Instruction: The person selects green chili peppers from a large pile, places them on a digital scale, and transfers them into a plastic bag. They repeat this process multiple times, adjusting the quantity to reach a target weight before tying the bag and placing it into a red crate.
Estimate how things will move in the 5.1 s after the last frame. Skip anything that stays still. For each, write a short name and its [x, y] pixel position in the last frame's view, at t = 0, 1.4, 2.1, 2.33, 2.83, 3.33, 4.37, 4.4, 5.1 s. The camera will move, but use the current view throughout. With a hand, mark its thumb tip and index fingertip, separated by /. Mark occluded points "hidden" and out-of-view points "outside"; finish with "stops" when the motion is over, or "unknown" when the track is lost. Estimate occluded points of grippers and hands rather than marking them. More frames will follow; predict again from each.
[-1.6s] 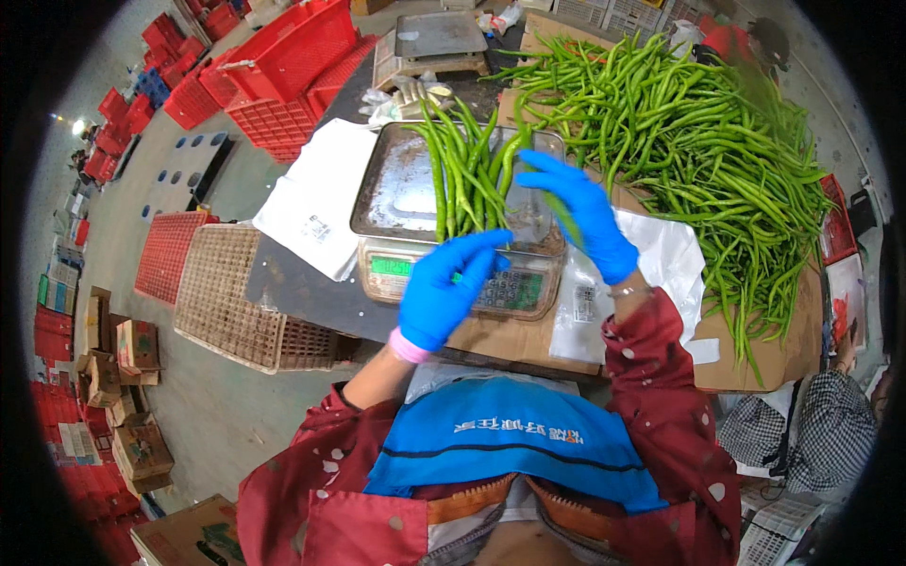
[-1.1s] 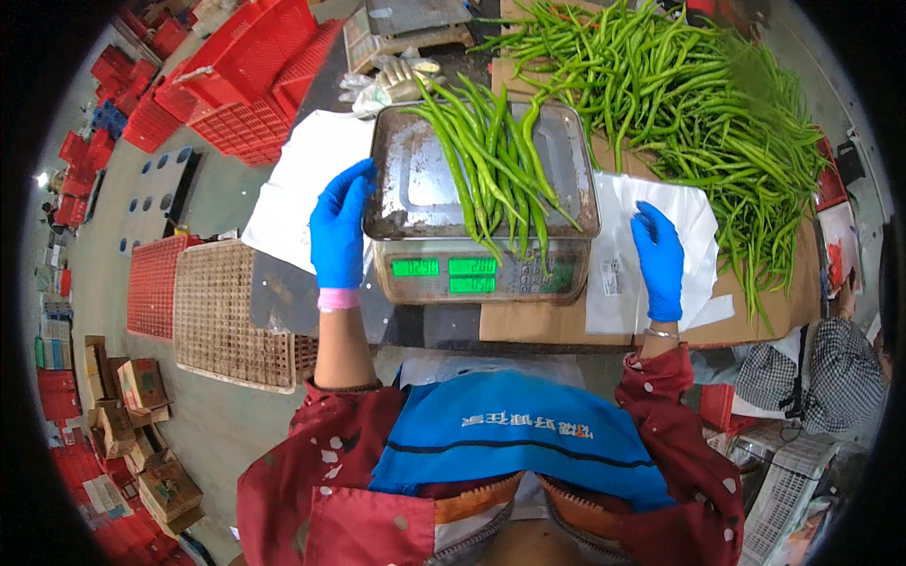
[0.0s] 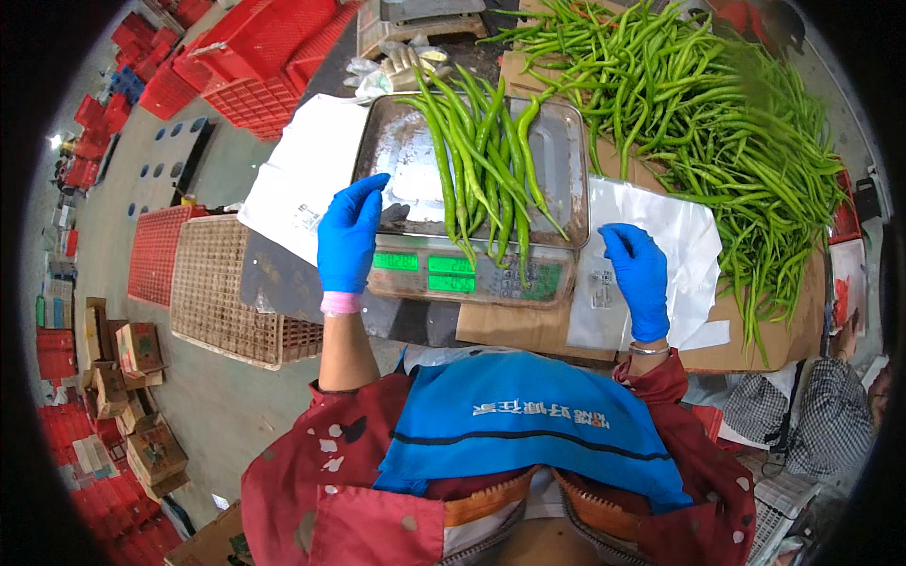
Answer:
long green chili: hidden hidden [677, 272] [648, 219] [649, 229] [653, 220] [443, 158] stops
left hand: [375, 196]/[379, 180] [653, 325]/[660, 314] [651, 283]/[656, 266] [649, 275]/[655, 270] [647, 284]/[654, 282] [656, 256]/[663, 261] [365, 138]/[364, 135] [366, 139]/[364, 136] [419, 166]/[413, 157]
right hand: [608, 234]/[610, 228] [702, 248]/[698, 226] [642, 289]/[627, 283] [675, 288]/[661, 290] [706, 285]/[712, 294] [762, 269]/[756, 241] [654, 198]/[647, 181] [654, 202]/[648, 185] [551, 208]/[556, 180]

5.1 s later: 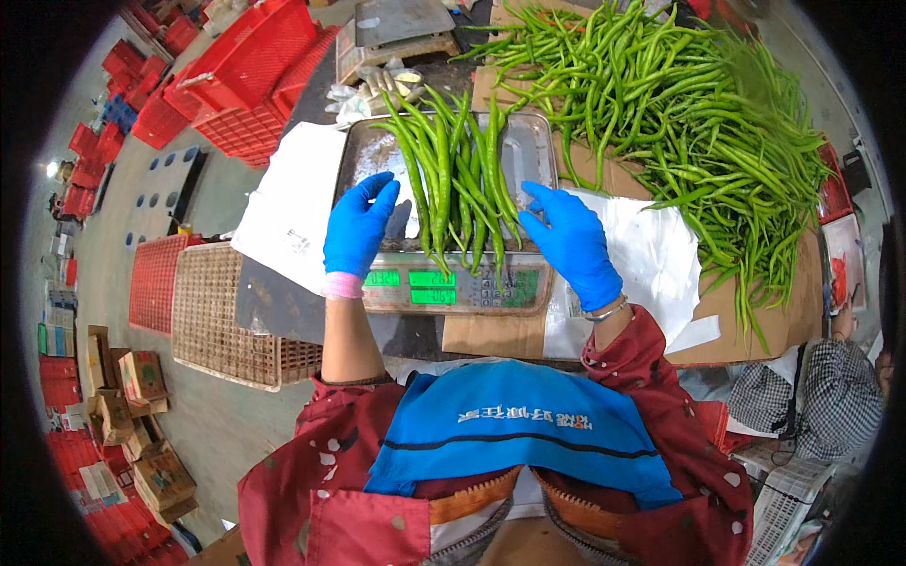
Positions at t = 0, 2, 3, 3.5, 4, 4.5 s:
long green chili: hidden hidden [716, 297] [644, 250] [633, 225] [642, 249]
long green chili: hidden hidden hidden hidden [727, 270] [705, 295]
left hand: [393, 186]/[388, 177] [638, 282]/[645, 282] [640, 288]/[644, 284] [643, 300]/[655, 287] [630, 282]/[636, 271] [637, 286]/[645, 282]
right hand: [523, 215]/[526, 188] [712, 287]/[712, 265] [709, 326]/[699, 315] [635, 309]/[619, 306] [702, 279]/[707, 287] [664, 339]/[655, 318]

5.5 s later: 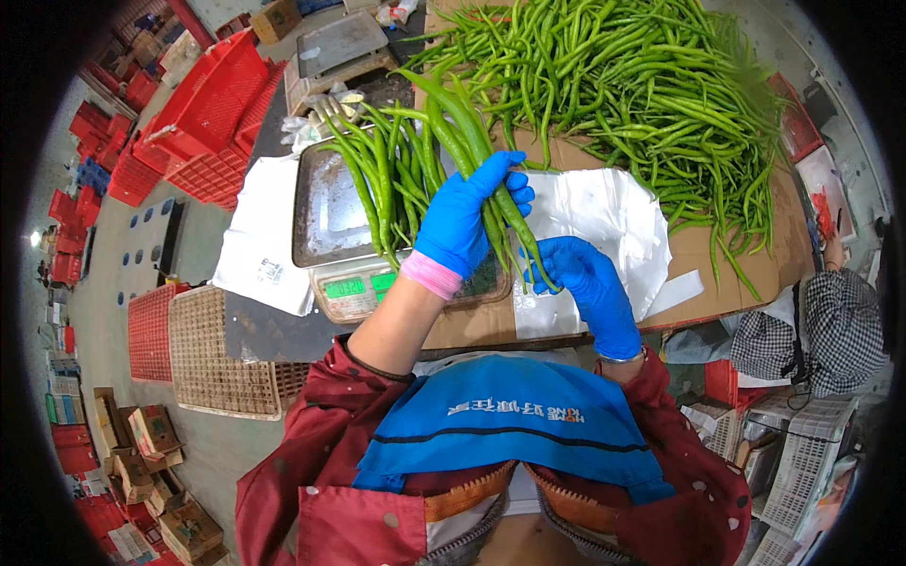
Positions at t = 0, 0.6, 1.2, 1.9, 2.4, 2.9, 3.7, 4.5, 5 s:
clear plastic bag: [597, 233] [597, 233] [597, 233] [597, 233] [597, 233] [603, 247] [452, 242] [394, 289] [378, 363]
handful of green chilies: [470, 153] [451, 146] [383, 130] [372, 179] [372, 179] [372, 179] hidden hidden hidden
long green chili: [478, 141] [462, 138] [393, 100] hidden hidden hidden hidden hidden hidden
left hand: [499, 159]/[520, 160] [500, 164]/[504, 166] [405, 124]/[431, 127] [349, 168]/[345, 167] [283, 177]/[305, 165] [571, 264]/[564, 231] [328, 217]/[336, 167] [253, 363]/[242, 358] [298, 430]/[298, 414]
right hand: [549, 256]/[532, 250] [530, 265]/[550, 274] [514, 329]/[504, 314] [560, 260]/[557, 233] [561, 272]/[572, 265] [584, 273]/[585, 258] [582, 226]/[562, 217] [531, 183]/[514, 186] [417, 312]/[430, 305]

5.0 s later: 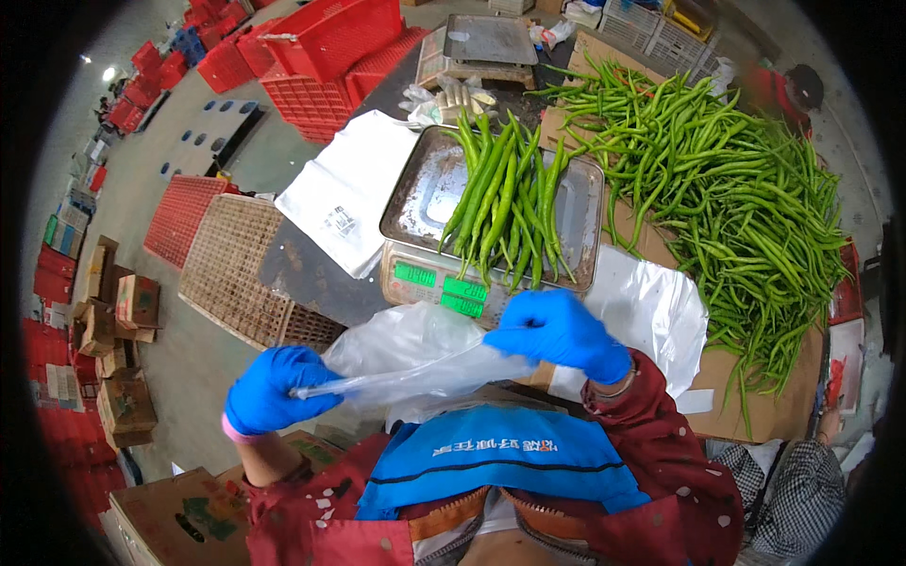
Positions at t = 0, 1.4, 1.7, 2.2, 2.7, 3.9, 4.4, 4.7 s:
large bunch of green chilies: [505, 195] [482, 184] [531, 142] [560, 159] [552, 167] [501, 160] [494, 188] [484, 186]
clear plastic bag: [418, 357] [322, 272] [321, 266] [323, 250] [326, 247] [410, 248] [413, 263] [426, 263]
left hand: [323, 390]/[330, 375] [222, 296]/[225, 283] [220, 290]/[222, 278] [226, 269]/[228, 266] [227, 264]/[230, 259] [444, 234]/[461, 209] [453, 259]/[470, 211] [473, 250]/[493, 209]
right hand: [497, 334]/[507, 332] [493, 235]/[505, 172] [518, 207]/[551, 156] [560, 209]/[618, 164] [570, 221]/[620, 172] [494, 228]/[530, 179] [510, 219]/[551, 193] [522, 211]/[543, 174]

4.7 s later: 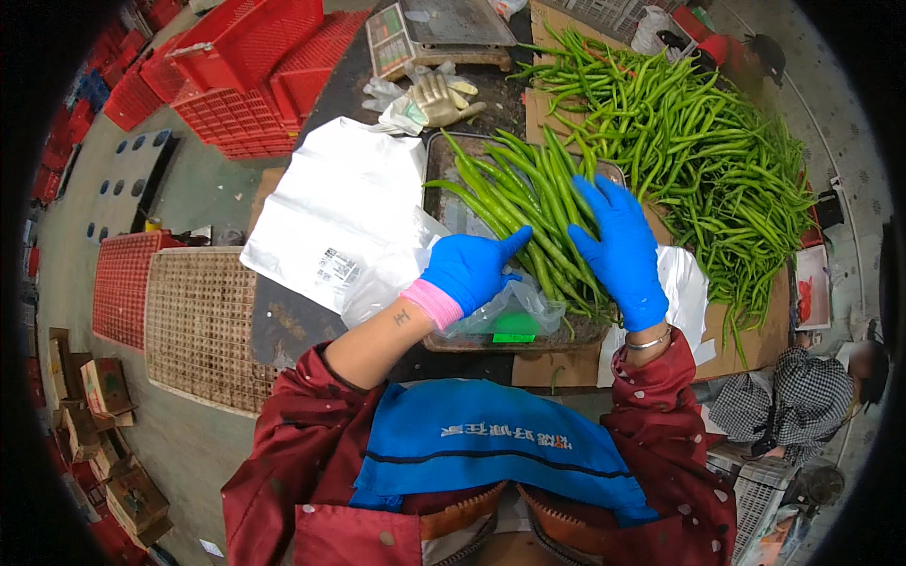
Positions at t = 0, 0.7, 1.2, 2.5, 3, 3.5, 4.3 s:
large bunch of green chilies: [535, 212] [521, 251] stops
clear plastic bag: [474, 304] [474, 305] [471, 320] [445, 319] [438, 318] [442, 317] [199, 101]
small bunch of green chilies: hidden hidden hidden [557, 187] [575, 170] [612, 173] [360, 114]
slender green chili: hidden [670, 220] [491, 367] stops
left hand: [520, 279]/[532, 229] [509, 269]/[511, 247] [431, 343]/[452, 327] [397, 336]/[414, 311] [392, 329]/[412, 310] [386, 326]/[408, 305] unknown
right hand: [569, 230]/[585, 189] [677, 226]/[645, 204] [601, 238]/[621, 210] [574, 226]/[580, 195] [599, 212]/[610, 166] [636, 188]/[662, 158] [406, 176]/[391, 113]

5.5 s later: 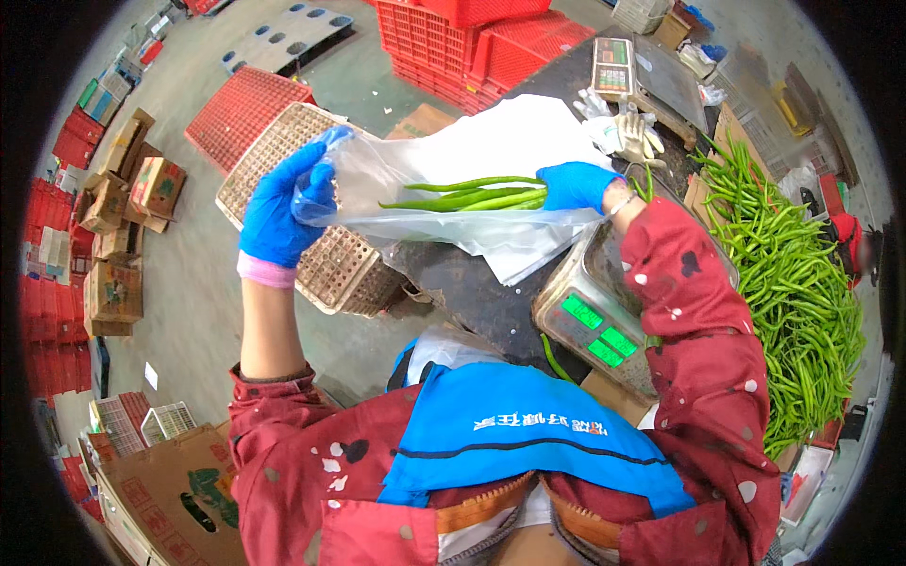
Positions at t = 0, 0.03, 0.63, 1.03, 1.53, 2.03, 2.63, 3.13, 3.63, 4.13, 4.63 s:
large bunch of green chilies: [668, 271] [668, 271] [668, 271] [668, 271] [668, 271] [668, 271] [670, 250] [674, 253] [672, 258] [748, 260] [788, 274]
clear plastic bag: [432, 191] [432, 189] [453, 210] [437, 238] [438, 219] [487, 212] stops
small bunch of green chilies: [478, 195] [481, 193] [467, 211] [496, 214] [457, 219] [477, 207] [459, 212] [460, 211] [458, 213] [462, 213] [467, 214]
left hand: [306, 164]/[324, 139] [304, 164]/[317, 137] [362, 164]/[380, 122] [342, 288]/[368, 197] [338, 230]/[360, 162] [321, 172]/[350, 143] [308, 172]/[331, 166] [317, 174]/[336, 161] [309, 173]/[336, 158] [332, 172]/[355, 140] [338, 171]/[357, 136]
right hand: [540, 214]/[538, 184] [546, 213]/[538, 175] [549, 222]/[533, 203] [419, 258]/[410, 254] [483, 191]/[457, 181] [701, 246]/[722, 221] [661, 297]/[694, 248] [664, 301]/[699, 259] [664, 301]/[688, 261] [717, 298]/[731, 268] [774, 293]/[757, 235]

